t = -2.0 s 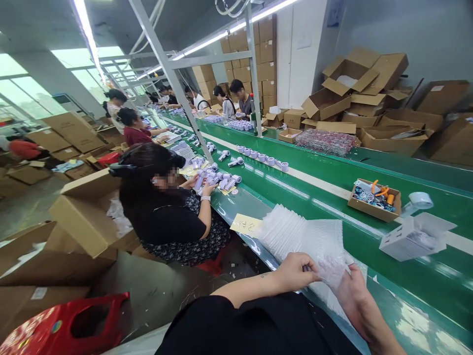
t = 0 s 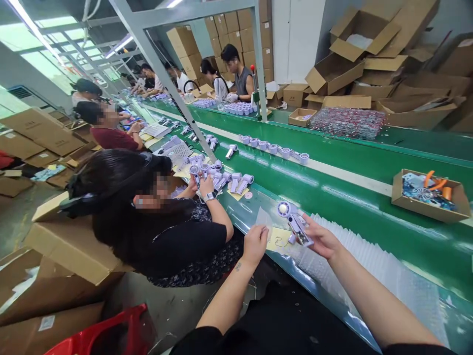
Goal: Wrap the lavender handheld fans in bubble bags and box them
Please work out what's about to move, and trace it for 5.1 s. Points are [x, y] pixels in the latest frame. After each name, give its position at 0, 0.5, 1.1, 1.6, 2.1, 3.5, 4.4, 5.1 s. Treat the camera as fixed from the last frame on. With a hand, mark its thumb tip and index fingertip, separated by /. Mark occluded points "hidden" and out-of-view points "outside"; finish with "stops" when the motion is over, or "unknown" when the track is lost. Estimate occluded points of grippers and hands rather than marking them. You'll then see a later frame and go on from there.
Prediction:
lavender handheld fan: [294, 223] [414, 307] outside outside outside outside hidden outside
clear bubble bag: [272, 233] [361, 242] outside outside outside outside outside outside
left hand: [266, 230]/[268, 228] [355, 248]/[357, 244] outside/[468, 334] outside outside outside outside outside
right hand: [303, 230]/[296, 214] [407, 322]/[399, 282] outside outside outside outside outside outside

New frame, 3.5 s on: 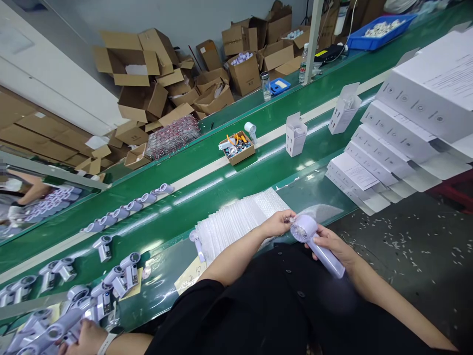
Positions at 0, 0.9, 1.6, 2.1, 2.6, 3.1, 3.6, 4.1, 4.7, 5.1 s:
lavender handheld fan: [318, 245] [320, 243] [323, 230] [323, 221] [326, 216] [331, 197] [331, 205] [328, 205] [325, 195] [316, 198]
clear bubble bag: [318, 215] [311, 197] [306, 190] [305, 191] [308, 181] [332, 166] [327, 176] [310, 192] [325, 195] [315, 197]
left hand: [301, 228]/[299, 222] [299, 222]/[300, 224] [305, 208]/[305, 214] [301, 209]/[301, 201] [309, 211]/[312, 203] [311, 207]/[310, 204] [308, 198]/[311, 197] [326, 205]/[327, 205] [316, 193]/[313, 195] [319, 211]/[322, 184]
right hand: [312, 239]/[305, 226] [315, 228]/[312, 216] [318, 215]/[314, 206] [316, 209]/[314, 202] [317, 203]/[314, 198] [327, 188]/[328, 188] [328, 194]/[324, 196] [324, 192]/[327, 195] [336, 190]/[327, 182] [326, 195]/[319, 190]

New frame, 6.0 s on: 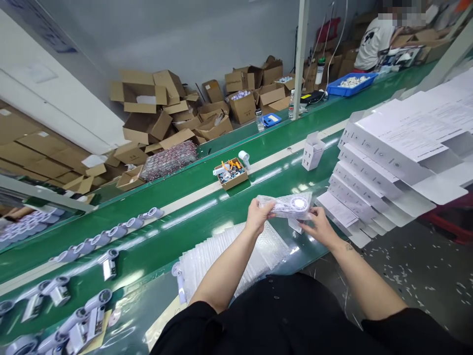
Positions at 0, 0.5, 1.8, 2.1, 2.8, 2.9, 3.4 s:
lavender handheld fan: [285, 205] [306, 208] hidden hidden hidden hidden hidden
clear bubble bag: [285, 205] [306, 205] hidden hidden hidden hidden hidden
white product box: [302, 220] [309, 215] hidden [331, 144] stops
lavender handheld fan: [180, 281] [180, 281] [175, 283] [161, 284] [308, 236] [309, 247] [298, 245]
clear bubble bag: hidden hidden [267, 244] [267, 244] [268, 234] [269, 232] [268, 221]
left hand: [275, 201]/[266, 201] [303, 209]/[303, 202] [178, 297]/[176, 295] [168, 289]/[172, 293] [275, 258]/[277, 258] [277, 250]/[278, 252] [276, 231]/[276, 234]
right hand: [300, 225]/[300, 218] [307, 223]/[306, 209] unknown

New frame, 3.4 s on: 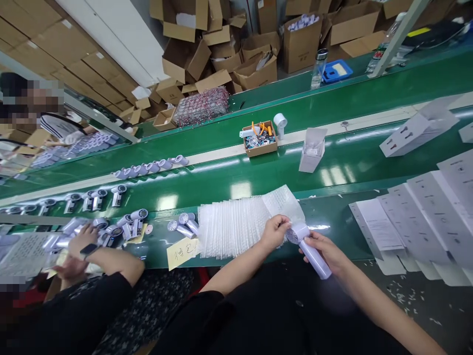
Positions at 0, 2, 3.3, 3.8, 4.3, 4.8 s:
lavender handheld fan: [310, 249] [284, 226] [311, 208] [283, 158] hidden hidden
clear bubble bag: [285, 208] [283, 223] [309, 206] [285, 156] hidden hidden
white product box: [377, 230] hidden [311, 205] [285, 158] [350, 147] [350, 147]
lavender handheld fan: [180, 228] [180, 228] [180, 228] [174, 232] [175, 235] [294, 226]
left hand: [289, 224]/[289, 227] [271, 216]/[269, 212] [311, 230]/[314, 213] [188, 228]/[195, 230] [176, 234]/[178, 239] [282, 246]/[281, 239]

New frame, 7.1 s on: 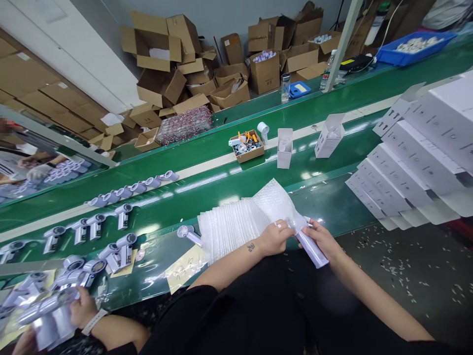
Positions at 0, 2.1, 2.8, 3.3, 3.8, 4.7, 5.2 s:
lavender handheld fan: [309, 242] [301, 184] [318, 188] [295, 190] [253, 165] hidden hidden
clear bubble bag: [278, 204] [290, 184] [308, 189] [291, 192] [260, 163] hidden hidden
white product box: [367, 198] hidden [305, 196] [292, 188] [261, 165] [365, 122] [365, 122]
lavender handheld fan: hidden [174, 249] [174, 249] [174, 249] [164, 254] [329, 206] [317, 221]
clear bubble bag: hidden hidden hidden hidden [283, 212] [284, 206] [290, 200]
left hand: [288, 234]/[295, 234] [283, 182]/[277, 180] [322, 201]/[310, 189] [310, 211]/[302, 196] [180, 247]/[176, 254] [297, 229]/[292, 224] [296, 215]/[298, 216]

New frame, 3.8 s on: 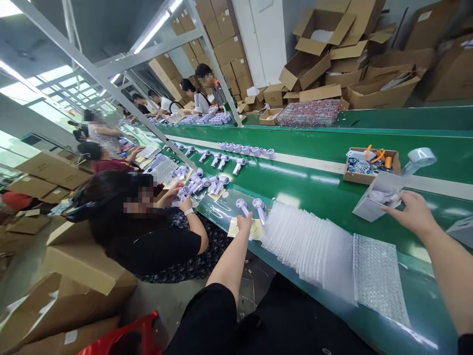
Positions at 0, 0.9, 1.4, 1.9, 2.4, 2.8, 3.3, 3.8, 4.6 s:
lavender handheld fan: [243, 208] outside outside outside [416, 352] [415, 354] outside outside outside
clear bubble bag: [379, 278] [382, 270] [404, 275] [414, 270] [405, 282] [422, 307] [427, 324] outside [436, 293]
left hand: [253, 212]/[248, 214] [385, 314]/[379, 299] [402, 301]/[405, 306] [396, 313]/[403, 319] [405, 315]/[404, 304] [396, 326]/[396, 323] [419, 329]/[424, 332] outside [435, 265]/[424, 261]
right hand: [380, 202]/[392, 203] outside [448, 350]/[432, 324] [418, 329]/[426, 319] [405, 327]/[417, 333] [408, 333]/[419, 339] [435, 352]/outside outside unknown

